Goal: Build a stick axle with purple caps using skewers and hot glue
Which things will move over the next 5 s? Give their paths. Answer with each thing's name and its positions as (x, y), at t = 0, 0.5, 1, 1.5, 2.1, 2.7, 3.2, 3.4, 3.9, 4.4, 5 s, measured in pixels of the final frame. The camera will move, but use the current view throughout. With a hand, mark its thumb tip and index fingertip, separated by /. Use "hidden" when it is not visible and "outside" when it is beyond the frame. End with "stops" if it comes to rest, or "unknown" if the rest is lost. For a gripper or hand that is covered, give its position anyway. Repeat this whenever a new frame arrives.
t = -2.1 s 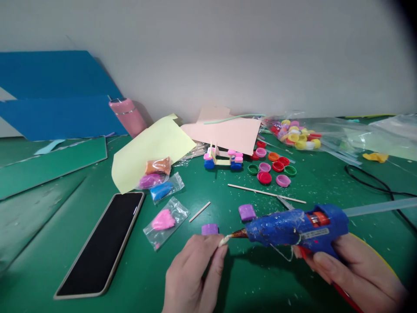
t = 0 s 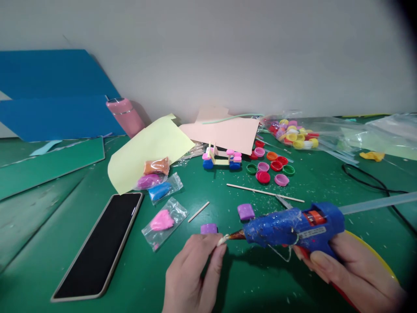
blue hot glue gun: (303, 226) (301, 225) (314, 193) (344, 187) (342, 199) stops
bundle of short wooden sticks: (222, 240) (220, 239) (223, 241) (227, 252) (240, 251) (237, 212) (238, 229) (238, 233) (234, 236) stops
purple square cap: (208, 230) (208, 230) (208, 230) (208, 230) (208, 230) (208, 230) (213, 232) (214, 233) (213, 236) (213, 240) (212, 240)
left hand: (217, 251)/(225, 241) (216, 250)/(223, 241) (223, 248)/(230, 244) (223, 240)/(230, 257) (236, 245)/(237, 263) (213, 250)/(210, 226) (213, 239)/(217, 228) (213, 239)/(219, 227) (211, 239)/(219, 229) (211, 241)/(222, 233) (212, 242)/(221, 235)
right hand: (305, 252)/(297, 256) (304, 249)/(299, 257) (312, 216)/(310, 226) (340, 204)/(346, 204) (251, 259)/(247, 248) (241, 211)/(241, 218) (240, 226)/(241, 233) (240, 230)/(240, 237) (237, 234)/(237, 241) (235, 234)/(234, 240) (233, 232)/(233, 237)

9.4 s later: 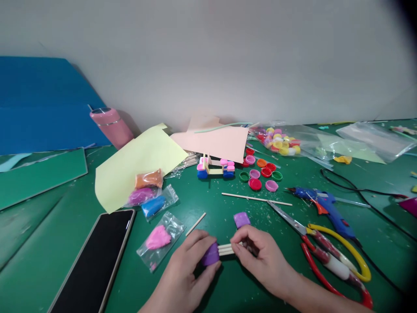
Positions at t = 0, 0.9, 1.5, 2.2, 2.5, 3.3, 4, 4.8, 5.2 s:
purple square cap: (210, 255) (211, 255) (213, 258) (218, 261) stops
left hand: (212, 259)/(220, 245) (213, 260)/(219, 246) (215, 263)/(222, 249) (218, 262)/(225, 250) (218, 264)/(225, 250) (218, 265)/(225, 249) (216, 268)/(222, 249) stops
right hand: (231, 245)/(232, 251) (231, 247)/(229, 250) (228, 251)/(230, 261) (228, 252)/(236, 266) (229, 253)/(236, 265) (228, 255)/(234, 265) stops

